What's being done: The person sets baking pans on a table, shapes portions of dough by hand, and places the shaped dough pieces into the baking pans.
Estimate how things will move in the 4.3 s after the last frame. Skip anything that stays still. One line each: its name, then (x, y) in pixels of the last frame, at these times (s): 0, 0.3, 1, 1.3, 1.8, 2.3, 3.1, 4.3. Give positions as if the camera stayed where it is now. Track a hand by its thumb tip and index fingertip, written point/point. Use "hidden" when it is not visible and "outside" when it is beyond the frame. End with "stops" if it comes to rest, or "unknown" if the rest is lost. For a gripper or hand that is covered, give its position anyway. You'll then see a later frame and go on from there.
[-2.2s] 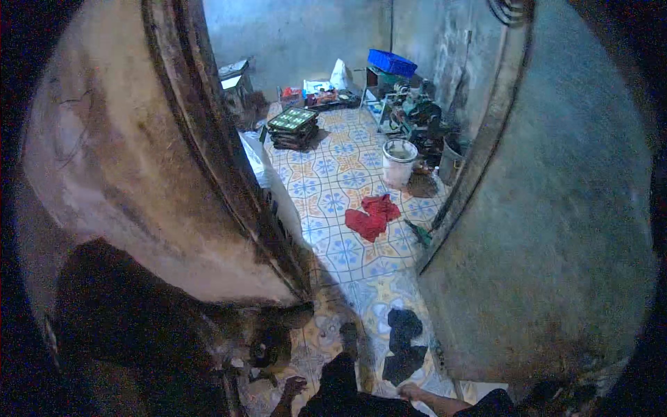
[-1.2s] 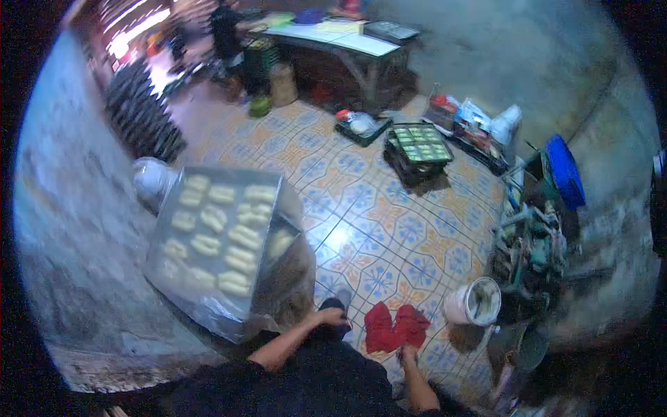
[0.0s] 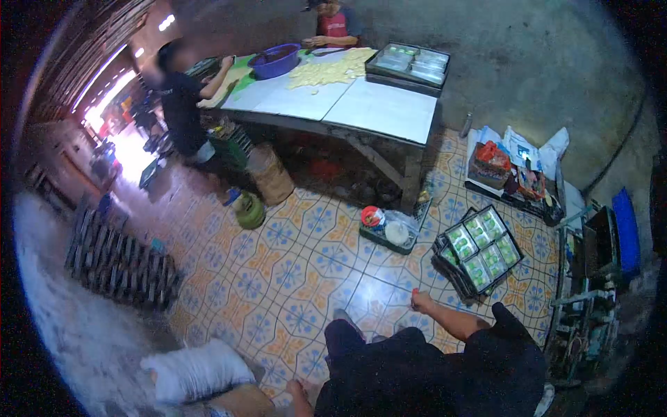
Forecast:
red lighter: (415, 295) (413, 195) (396, 116) stops
black tray of six metal baking pans: (410, 64) (410, 64) (410, 64) (406, 63) (406, 62) (382, 42) (402, 53) (398, 56)
left hand: (297, 376)/(298, 378) (289, 320)/(290, 324) (275, 122)/(274, 122) (301, 98)/(301, 97) (318, 78)/(319, 78) (338, 74)/(337, 71) (368, 67)/(371, 65) (340, 61)/(343, 61)
right hand: (410, 286)/(410, 293) (411, 192)/(412, 191) (406, 84)/(412, 84) (419, 80)/(428, 82) (418, 78)/(420, 81) (335, 70)/(337, 75) (413, 75)/(417, 74) (369, 59)/(372, 65)

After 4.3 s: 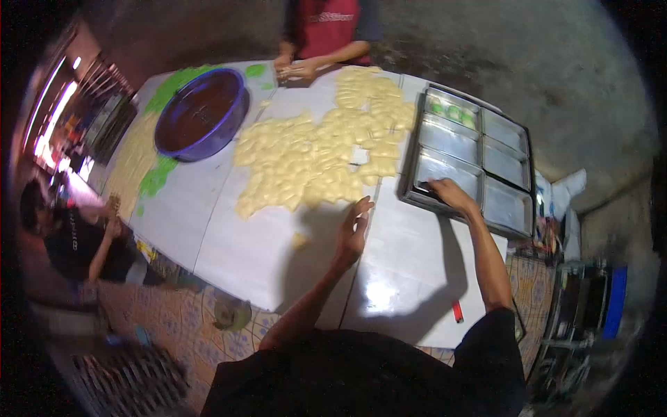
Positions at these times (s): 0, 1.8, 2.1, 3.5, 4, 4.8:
pale yellow dough piece: hidden (232, 204) (214, 119) (248, 263) hidden hidden
left hand: (365, 209)/(368, 196) (188, 194)/(214, 193) (201, 104)/(207, 113) (240, 252)/(243, 254) (168, 213)/(167, 211) (173, 146)/(176, 153)
right hand: (425, 178)/(422, 177) (211, 211)/(232, 188) (219, 191)/(242, 171) (242, 252)/(245, 245) (222, 230)/(223, 217) (166, 156)/(171, 155)

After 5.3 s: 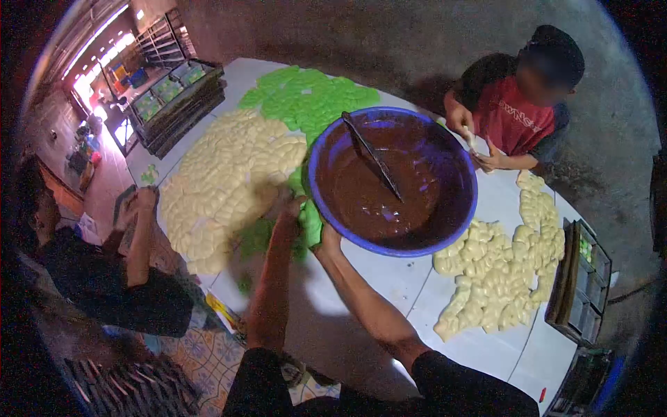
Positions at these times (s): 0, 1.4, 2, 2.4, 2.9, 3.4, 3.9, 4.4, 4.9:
long strip of green dough: (308, 222) (412, 391) (415, 393) (414, 391) (420, 395) (417, 394) (413, 395) (400, 386) (393, 385)
small green dough piece: hidden hidden (448, 386) (457, 399) (508, 388) stops
small green dough piece: hidden hidden hidden hidden hidden (471, 415) (496, 392) stops
small green dough piece: hidden hidden hidden hidden hidden hidden hidden (509, 410) (493, 373)
left hand: (304, 192)/(305, 188) (429, 377)/(430, 375) (448, 401)/(453, 390) (442, 396)/(444, 393) (443, 394)/(451, 386) (428, 397)/(441, 389) (419, 403)/(433, 398) (412, 405)/(423, 401) (418, 389)/(421, 386)
right hand: (321, 201)/(316, 194) (474, 407)/(472, 398) (459, 394)/(464, 384) (463, 409)/(463, 403) (511, 394)/(525, 384) outside (490, 401)/(498, 391) (518, 415)/(519, 412) (434, 393)/(430, 383)

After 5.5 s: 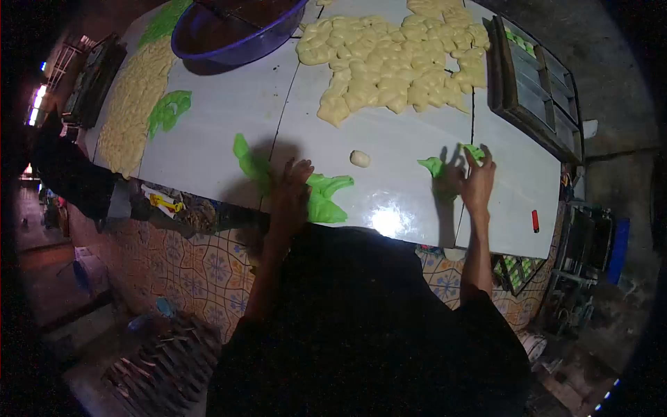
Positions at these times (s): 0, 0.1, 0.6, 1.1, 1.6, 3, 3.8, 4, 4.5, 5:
long strip of green dough: (292, 188) (290, 188) (286, 185) (283, 182) (281, 178) (284, 175) (292, 168) (286, 161) (286, 175) (261, 169)
small green dough piece: hidden hidden (453, 169) (418, 143) stops
small green dough piece: hidden hidden hidden (324, 215) (405, 207) (395, 201) stops
small green dough piece: hidden hidden hidden hidden hidden hidden (350, 163) (405, 159) (454, 136) (454, 136)
small green dough piece: hidden hidden hidden hidden hidden hidden hidden hidden (363, 183) (344, 191)
small green dough piece: hidden hidden hidden hidden hidden hidden hidden (301, 135) (323, 150) (354, 196)
left hand: (310, 185)/(315, 167) (310, 185)/(317, 169) (302, 182)/(307, 163) (309, 216)/(317, 199) (287, 210)/(292, 187) (280, 170)/(280, 151) (279, 145)/(277, 140) (298, 145)/(282, 119) (369, 191)/(365, 176) (353, 182)/(352, 185)
right hand: (462, 166)/(467, 151) (395, 173)/(398, 160) (454, 167)/(448, 151) (328, 221)/(323, 206) (405, 209)/(408, 195) (312, 181)/(314, 165) (337, 157)/(340, 150) (387, 144)/(386, 150) (480, 142)/(487, 126) (363, 175)/(355, 188)

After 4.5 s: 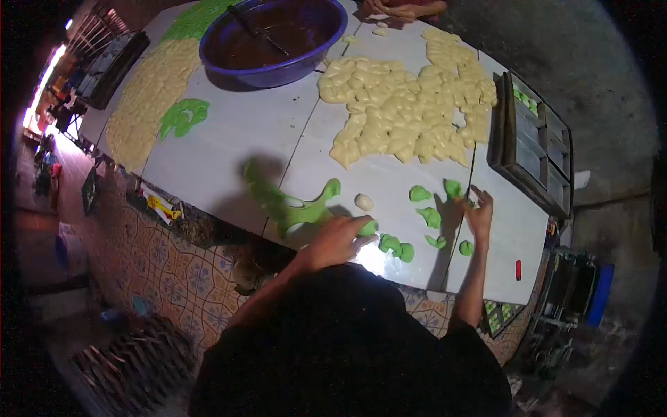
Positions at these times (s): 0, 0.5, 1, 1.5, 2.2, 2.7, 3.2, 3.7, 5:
long strip of green dough: (292, 206) (270, 197) stops
small green dough piece: hidden hidden (410, 230) (495, 252) stops
small green dough piece: (368, 227) (352, 233) (356, 245) (332, 226) (349, 192) (342, 137) (282, 67) (339, 138) (364, 196)
small green dough piece: (331, 189) (355, 235) stops
left hand: (373, 236)/(370, 221) (365, 229)/(363, 232) (371, 248)/(367, 232) (345, 224)/(344, 212) (340, 206)/(334, 186) (273, 126)/(331, 120) (308, 23)/(308, 48) (311, 111)/(329, 121) (330, 202)/(330, 197)
right hand: (476, 197)/(484, 183) (368, 220)/(358, 229) (398, 226)/(399, 226) (507, 257)/(514, 249) (353, 190)/(349, 174) (330, 136)/(328, 109) (348, 110)/(356, 102) (353, 142)/(352, 134) (377, 200)/(371, 182)

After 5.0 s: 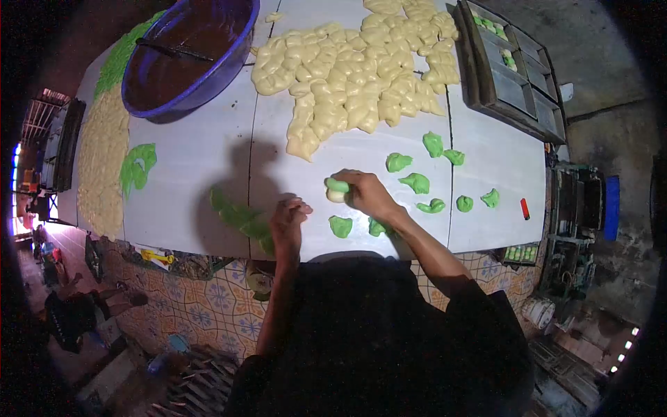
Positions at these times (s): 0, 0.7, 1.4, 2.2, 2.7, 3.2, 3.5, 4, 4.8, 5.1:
pale yellow dough piece: hidden (403, 118) (393, 117) (353, 188) (363, 185) (314, 181) (219, 48) (234, 58) (346, 197) (344, 216)
small yellow dough scrap: hidden hidden hidden (492, 185) (473, 167) stops
left hand: (301, 207)/(299, 201) (319, 186)/(322, 183) (383, 115)/(389, 105) (341, 176)/(351, 167) (332, 184)/(329, 157) (289, 178)/(308, 162) (195, 37)/(223, 40) (203, 34)/(236, 47) (339, 185)/(339, 187) (341, 207)/(338, 202)
right hand: (351, 188)/(339, 170) (404, 120)/(407, 111) (396, 124)/(401, 109) (514, 185)/(508, 171) (362, 192)/(364, 168) (288, 190)/(282, 167) (305, 121)/(303, 84) (300, 99)/(300, 89) (343, 199)/(336, 183) (344, 214)/(329, 196)

